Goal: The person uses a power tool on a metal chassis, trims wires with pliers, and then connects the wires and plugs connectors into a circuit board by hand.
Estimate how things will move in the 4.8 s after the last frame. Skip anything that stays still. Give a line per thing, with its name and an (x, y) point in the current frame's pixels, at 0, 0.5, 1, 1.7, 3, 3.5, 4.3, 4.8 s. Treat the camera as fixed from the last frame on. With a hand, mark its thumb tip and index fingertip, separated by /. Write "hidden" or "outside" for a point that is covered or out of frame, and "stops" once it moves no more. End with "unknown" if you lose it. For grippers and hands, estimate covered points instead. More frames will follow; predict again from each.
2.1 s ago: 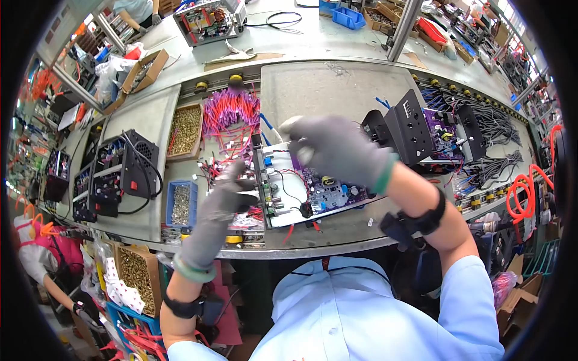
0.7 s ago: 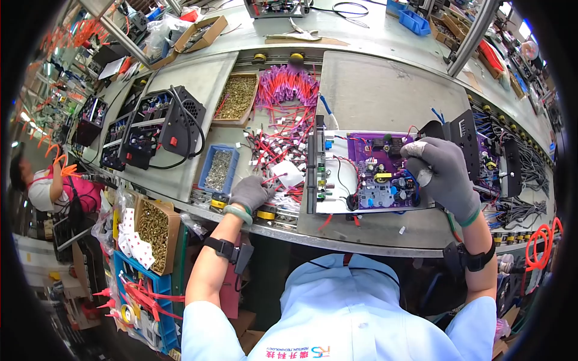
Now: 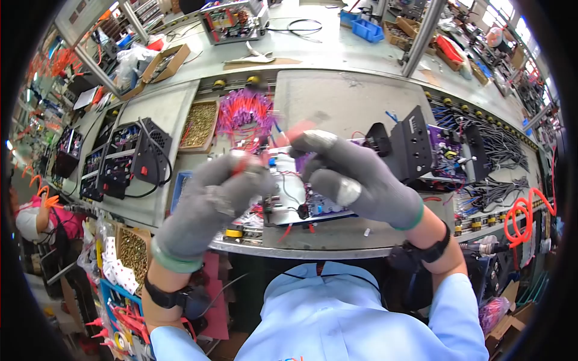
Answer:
red wire with purple terminals: (274, 147) (380, 157) (341, 131) (333, 158) (343, 157) (330, 147) (359, 164) hidden
left hand: (253, 170)/(258, 172) (367, 170)/(359, 172) (349, 146)/(337, 164) (336, 170)/(336, 167) (339, 169)/(333, 170) (341, 166)/(339, 163) (342, 171)/(342, 165) (385, 154)/(380, 151)
right hand: (319, 179)/(303, 157) (372, 173)/(371, 165) (371, 177)/(363, 174) (366, 178)/(365, 171) (363, 176)/(355, 166) (376, 170)/(369, 163) (374, 166)/(376, 156) (401, 151)/(397, 141)

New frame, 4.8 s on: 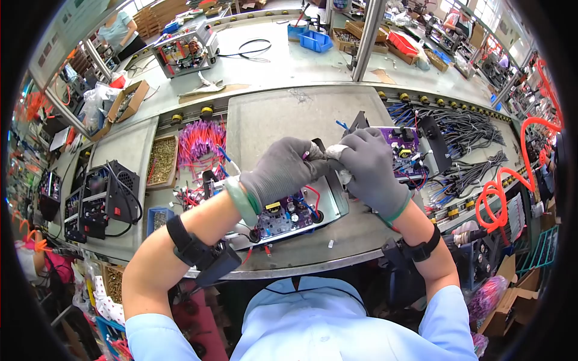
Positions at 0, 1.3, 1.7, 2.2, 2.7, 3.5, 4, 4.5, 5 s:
metal chassis with purple circuit board: (282, 208) (288, 208) (287, 208) (286, 203) (289, 199) (285, 201) (287, 209) (205, 213) (178, 207)
metal chassis with purple circuit board: (402, 152) (402, 152) (402, 152) (402, 152) (402, 152) (402, 152) (394, 157) (323, 164) (311, 163)
red wire with purple terminals: hidden (316, 173) (294, 175) hidden hidden (179, 190) stops
left hand: (323, 170)/(318, 167) (300, 175)/(299, 171) (310, 174)/(301, 164) (298, 171)/(292, 175) (303, 171)/(295, 173) (303, 170)/(302, 144) (305, 192)/(302, 164) (209, 199)/(203, 183) (228, 175)/(219, 139)
right hand: (338, 163)/(331, 155) (331, 171)/(322, 148) (332, 172)/(326, 150) (330, 174)/(327, 150) (330, 173)/(326, 149) (321, 171)/(324, 158) (437, 147)/(440, 147) (384, 146)/(382, 153) (340, 114)/(338, 111)

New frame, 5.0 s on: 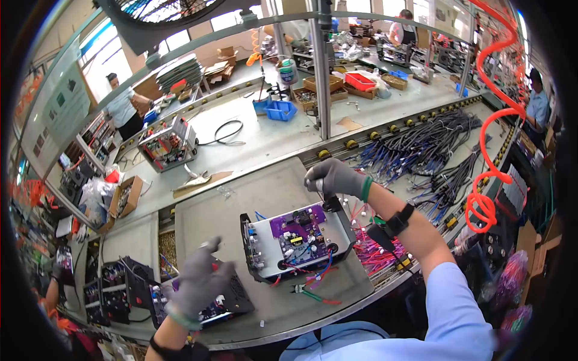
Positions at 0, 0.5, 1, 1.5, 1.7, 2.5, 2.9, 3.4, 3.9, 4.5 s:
left hand: (228, 265)/(214, 239) (262, 274)/(263, 266) (267, 268)/(244, 264) (269, 266)/(246, 263) (267, 266)/(246, 264) (312, 244)/(314, 230) (311, 295)/(302, 263) (318, 255)/(317, 256) (316, 229)/(309, 226) (310, 228)/(307, 219)
right hand: (310, 188)/(307, 186) (307, 206)/(297, 208) (313, 209)/(313, 207) (305, 208)/(304, 204) (316, 211)/(311, 208) (336, 261)/(331, 260) (323, 239)/(319, 233) (323, 228)/(317, 222) (321, 230)/(321, 226) (322, 225)/(326, 226)

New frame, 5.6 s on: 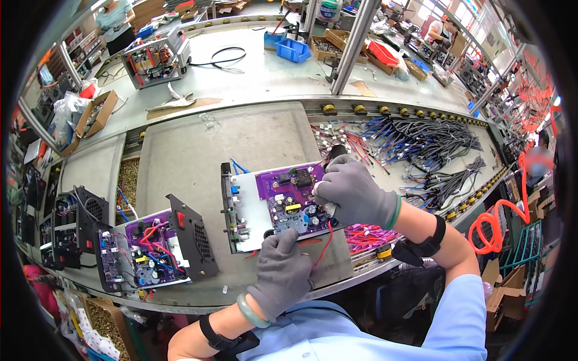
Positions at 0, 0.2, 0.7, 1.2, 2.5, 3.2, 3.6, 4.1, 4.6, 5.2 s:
left hand: (319, 272)/(299, 267) (309, 271)/(302, 262) (308, 262)/(313, 255) (312, 255)/(305, 248) (297, 290)/(303, 293) (294, 238)/(316, 245) (301, 250)/(313, 249) (300, 244)/(317, 243) (282, 277)/(287, 273) (255, 184)/(246, 191)
right hand: (325, 201)/(324, 200) (324, 200)/(323, 199) (318, 199)/(315, 198) (322, 202)/(317, 198) (332, 191)/(334, 190) (329, 195)/(327, 190) (325, 194)/(325, 192) (324, 224)/(320, 219) (276, 257)/(266, 248) (266, 242)/(268, 237)

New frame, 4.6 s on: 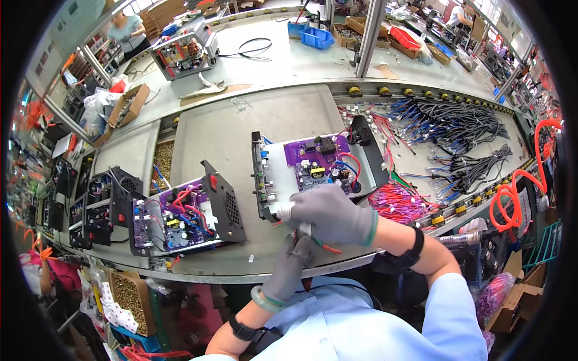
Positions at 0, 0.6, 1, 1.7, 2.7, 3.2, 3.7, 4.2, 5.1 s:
left hand: (305, 241)/(311, 238) (282, 149)/(274, 156) (283, 147)/(277, 161) (287, 141)/(279, 155) (268, 160)/(273, 149) (269, 136)/(267, 134) (258, 158)/(265, 158) (262, 157)/(265, 160) (267, 183)/(249, 163)
right hand: (300, 215)/(290, 205) (291, 203)/(293, 198) (288, 194)/(279, 180) (286, 196)/(286, 196) (273, 163)/(268, 158) (286, 160)/(289, 156) (280, 170)/(283, 166) (275, 169)/(278, 166) (277, 164)/(276, 165)

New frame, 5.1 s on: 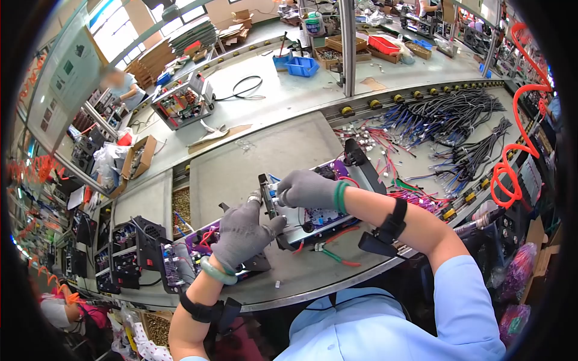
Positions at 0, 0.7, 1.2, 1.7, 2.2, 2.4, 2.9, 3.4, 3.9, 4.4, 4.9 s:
red and black wire with white connectors: hidden hidden hidden hidden hidden hidden hidden hidden (384, 162) (317, 133) (330, 163)
left hand: (279, 215)/(260, 200) (278, 222)/(262, 203) (281, 224)/(262, 213) (280, 223)/(260, 206) (280, 222)/(258, 202) (281, 222)/(260, 205) (278, 217)/(262, 193) (284, 195)/(270, 189) (279, 189)/(264, 162) (347, 151)/(349, 148) (304, 183)/(303, 184)
right hand: (285, 197)/(285, 197) (281, 205)/(283, 206) (281, 202)/(284, 204) (279, 202)/(283, 205) (281, 202)/(286, 204) (279, 201)/(284, 205) (306, 152)/(306, 155) (371, 154)/(371, 151) (386, 173)/(386, 169) (349, 157)/(342, 136) (355, 171)/(347, 163)

